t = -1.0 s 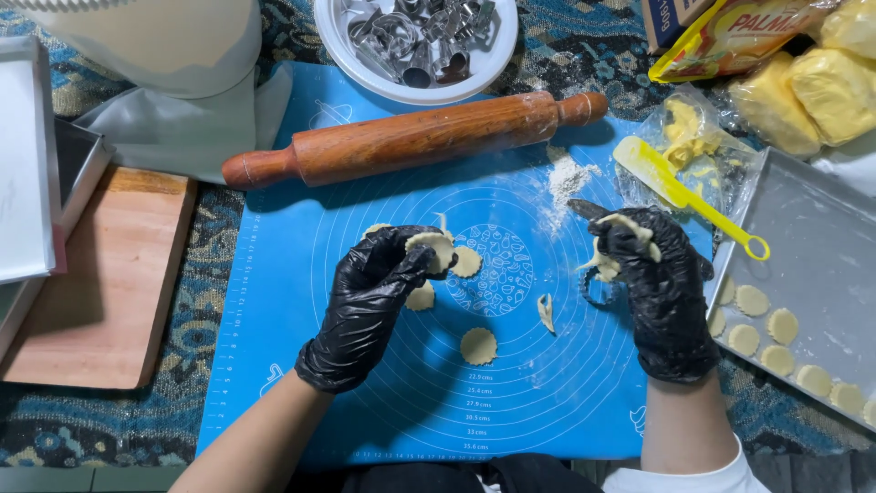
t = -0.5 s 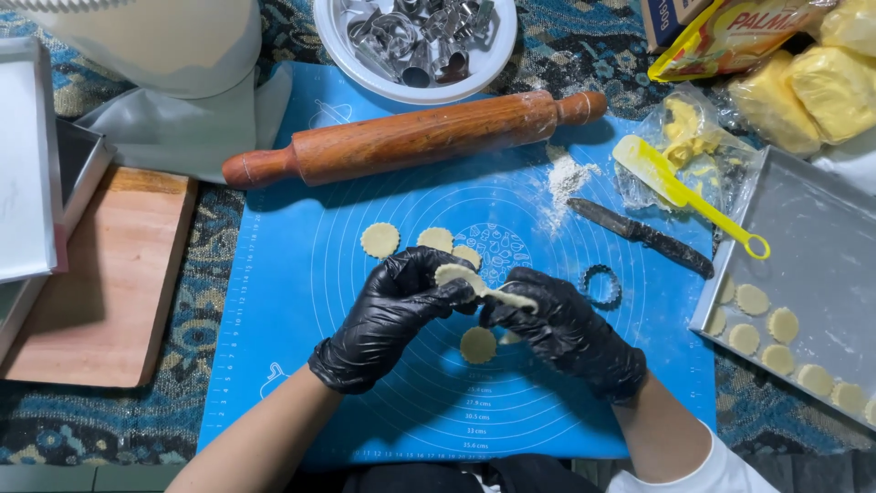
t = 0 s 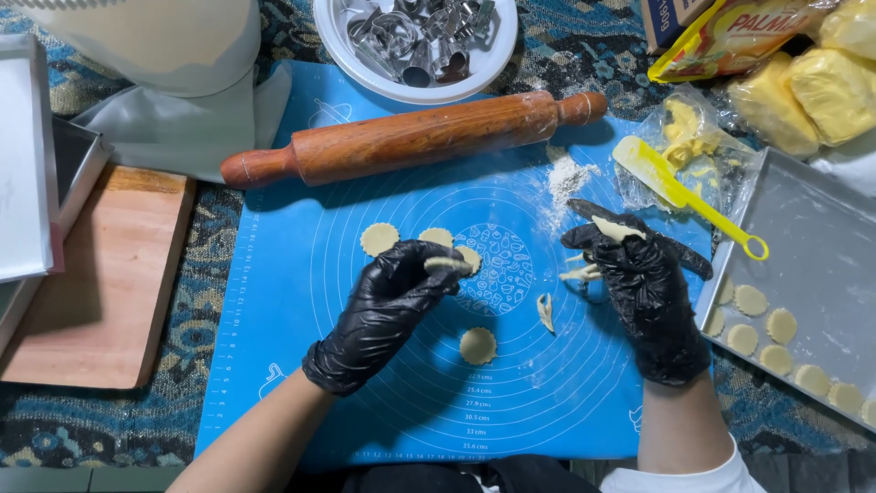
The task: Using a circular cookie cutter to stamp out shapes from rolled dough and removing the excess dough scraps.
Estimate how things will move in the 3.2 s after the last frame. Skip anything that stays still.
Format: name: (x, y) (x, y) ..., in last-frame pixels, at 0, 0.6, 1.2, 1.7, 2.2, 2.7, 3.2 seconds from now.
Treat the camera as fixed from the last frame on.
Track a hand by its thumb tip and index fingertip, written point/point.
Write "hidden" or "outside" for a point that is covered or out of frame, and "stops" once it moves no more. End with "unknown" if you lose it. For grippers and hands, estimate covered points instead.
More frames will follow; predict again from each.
fluted dough round with a pointed tip: (445, 264) (465, 318) stops
bunch of dough scraps: (602, 246) (591, 271) stops
fluted dough round: (467, 259) (467, 259) (467, 259) (461, 269) (492, 274) stops
left hand: (460, 268)/(461, 246) (453, 285)/(458, 259) (431, 256)/(410, 249) (432, 267)/(426, 235) (420, 268)/(421, 229) (389, 247)/(372, 204) (438, 279)/(450, 247)
right hand: (593, 260)/(607, 224) (527, 275)/(517, 240) (448, 283)/(456, 235) (453, 262)/(457, 259) (479, 226)/(488, 175) (405, 264)/(394, 201) (542, 188)/(535, 155)

